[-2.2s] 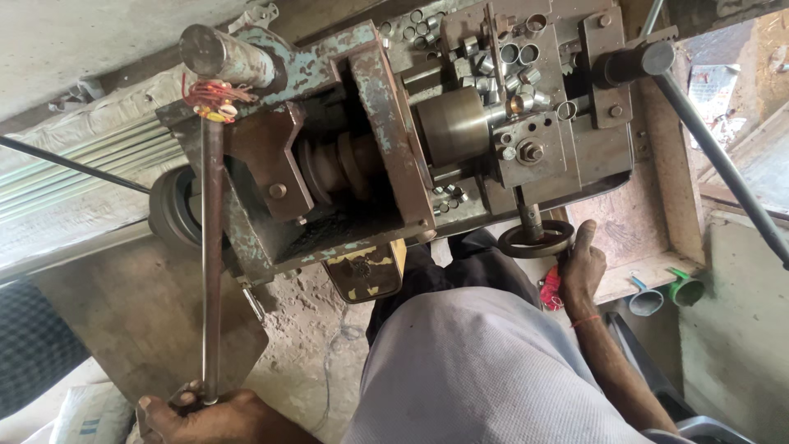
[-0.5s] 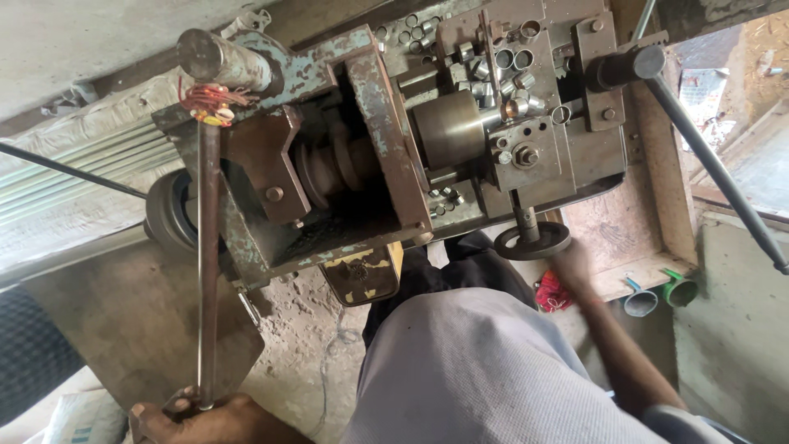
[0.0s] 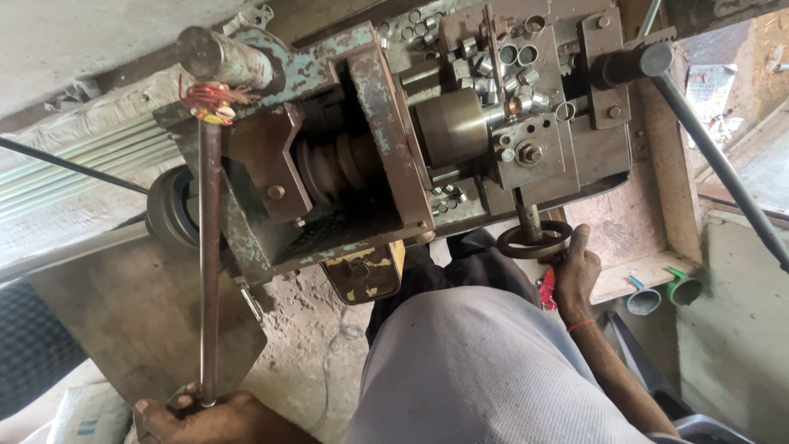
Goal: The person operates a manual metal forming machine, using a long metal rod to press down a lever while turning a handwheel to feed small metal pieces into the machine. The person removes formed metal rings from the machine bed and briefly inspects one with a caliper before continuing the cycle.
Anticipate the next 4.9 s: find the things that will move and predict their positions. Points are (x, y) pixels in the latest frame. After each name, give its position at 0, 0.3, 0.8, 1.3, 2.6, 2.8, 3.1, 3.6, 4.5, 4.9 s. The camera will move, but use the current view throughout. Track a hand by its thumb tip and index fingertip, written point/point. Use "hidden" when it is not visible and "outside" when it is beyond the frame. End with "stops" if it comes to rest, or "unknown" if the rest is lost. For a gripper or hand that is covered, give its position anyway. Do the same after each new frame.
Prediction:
left hand: (143, 411)/(159, 404) (145, 410)/(148, 405) (151, 408)/(162, 404) (188, 409)/(165, 405) (178, 387)/(153, 397) (182, 382)/(152, 392) (155, 412)/(135, 420) (156, 420)/(141, 413) (145, 414)/(155, 405) (184, 390)/(153, 404)
right hand: (586, 226)/(554, 249) (595, 222)/(567, 261) (503, 252)/(509, 256) (509, 259)/(508, 262) (592, 226)/(559, 261) (598, 223)/(569, 257) (521, 248)/(517, 266) (510, 268)/(512, 271) (509, 258)/(509, 276) (585, 227)/(550, 248)

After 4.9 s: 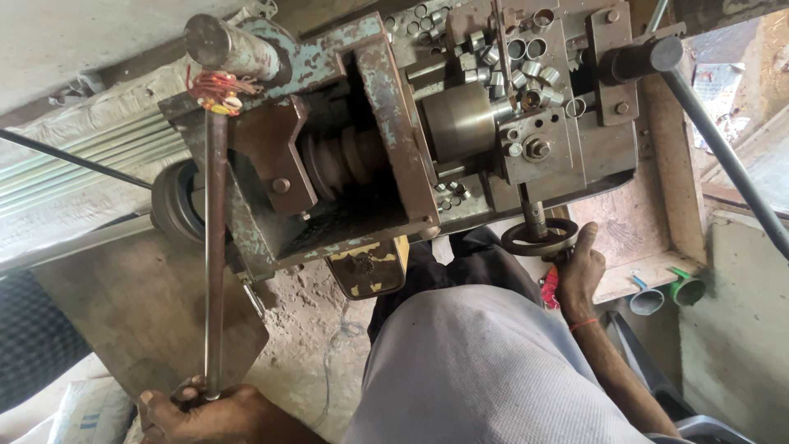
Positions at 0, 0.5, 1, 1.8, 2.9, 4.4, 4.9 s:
left hand: (187, 383)/(156, 397) (155, 401)/(151, 399) (179, 376)/(150, 392) (147, 405)/(159, 395) (185, 383)/(162, 386) (145, 404)/(157, 399) (146, 402)/(163, 399)
right hand: (590, 225)/(554, 245) (605, 220)/(570, 256) (556, 236)/(553, 238) (539, 248)/(534, 240) (599, 218)/(570, 256) (540, 243)/(538, 238) (591, 226)/(561, 253)

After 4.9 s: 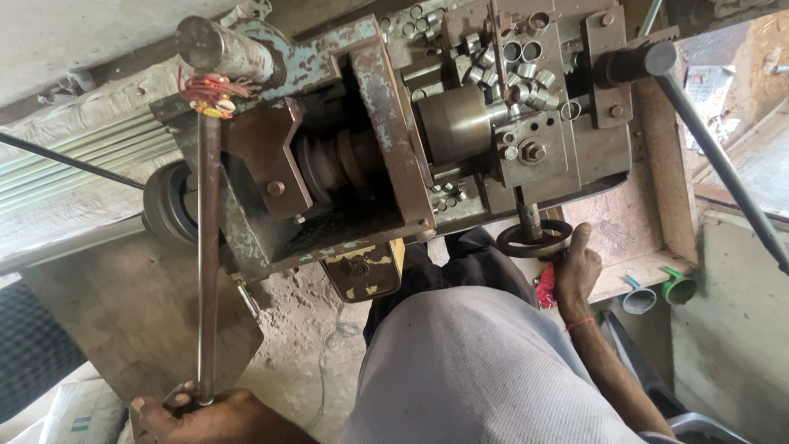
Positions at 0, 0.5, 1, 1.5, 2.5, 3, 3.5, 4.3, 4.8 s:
left hand: (139, 410)/(157, 407) (139, 411)/(154, 405) (138, 415)/(152, 410) (176, 417)/(150, 422) (139, 414)/(143, 403) (140, 415)/(148, 404) (138, 418)/(154, 413) (138, 411)/(152, 404) (176, 385)/(147, 404)
right hand: (586, 226)/(557, 254) (592, 223)/(562, 258) (552, 245)/(550, 237) (522, 240)/(516, 232) (586, 224)/(556, 259) (594, 222)/(562, 257) (548, 237)/(548, 235) (536, 257)/(526, 258) (573, 236)/(544, 245)

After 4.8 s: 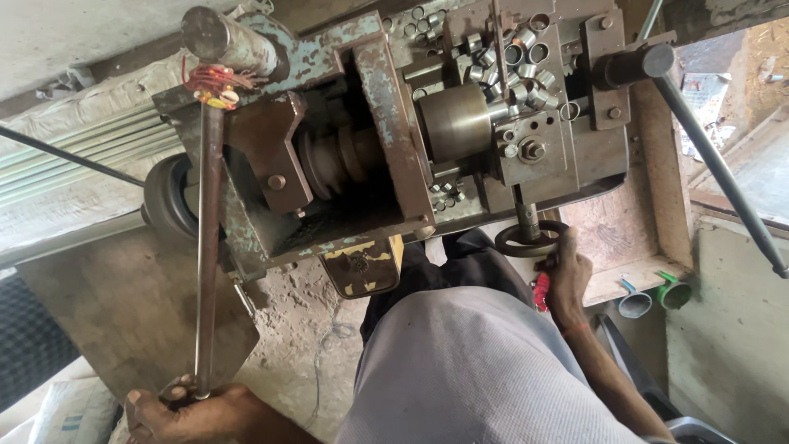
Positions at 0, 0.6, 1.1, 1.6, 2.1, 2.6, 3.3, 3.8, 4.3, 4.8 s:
left hand: (180, 375)/(151, 393) (172, 388)/(141, 392) (175, 386)/(151, 391) (185, 384)/(155, 396) (134, 409)/(141, 402) (191, 377)/(153, 394) (150, 398)/(171, 394) (177, 376)/(146, 401) (139, 409)/(152, 395) (148, 412)/(152, 405)
right hand: (575, 236)/(546, 245) (601, 221)/(566, 256) (538, 235)/(537, 238) (527, 240)/(519, 218) (522, 248)/(523, 242) (589, 223)/(555, 253) (539, 239)/(530, 247) (514, 264)/(506, 266) (505, 261)/(501, 256) (552, 237)/(534, 254)

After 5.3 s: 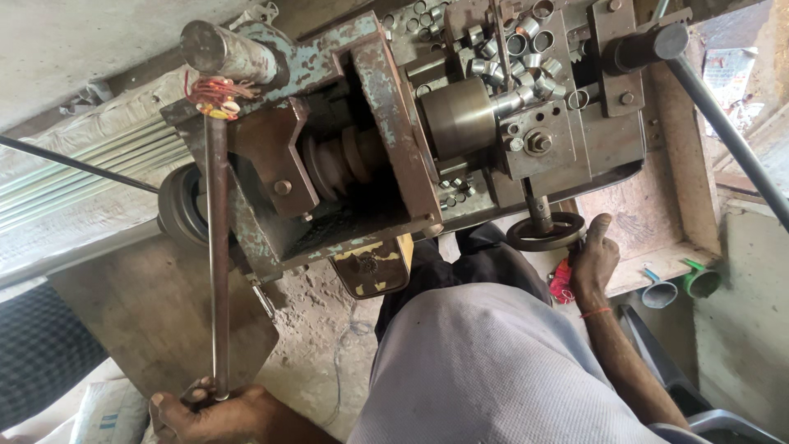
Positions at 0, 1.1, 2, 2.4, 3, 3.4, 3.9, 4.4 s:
left hand: (166, 401)/(180, 396) (195, 392)/(174, 396) (155, 408)/(165, 399) (160, 406)/(172, 401) (202, 379)/(165, 399) (179, 372)/(150, 390) (179, 393)/(156, 401) (180, 387)/(155, 396)
right hand: (608, 219)/(574, 254) (528, 241)/(521, 232) (583, 230)/(557, 252) (606, 219)/(571, 254) (550, 235)/(535, 255) (559, 246)/(550, 244) (522, 251)/(525, 248) (518, 253)/(510, 258)

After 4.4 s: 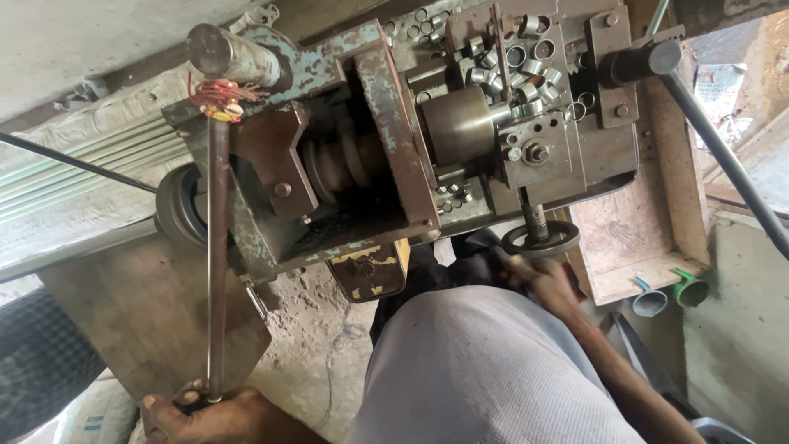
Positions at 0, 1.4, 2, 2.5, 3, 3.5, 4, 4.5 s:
left hand: (179, 388)/(154, 397) (173, 375)/(150, 389) (173, 377)/(138, 400) (144, 403)/(156, 401) (147, 405)/(155, 400) (153, 400)/(158, 393) (175, 392)/(153, 394) (152, 408)/(161, 393)
right hand: (516, 257)/(508, 263) (567, 251)/(558, 244) (512, 264)/(504, 259) (533, 249)/(525, 267) (602, 225)/(568, 263) (569, 233)/(557, 268) (539, 261)/(529, 266) (509, 258)/(509, 257)

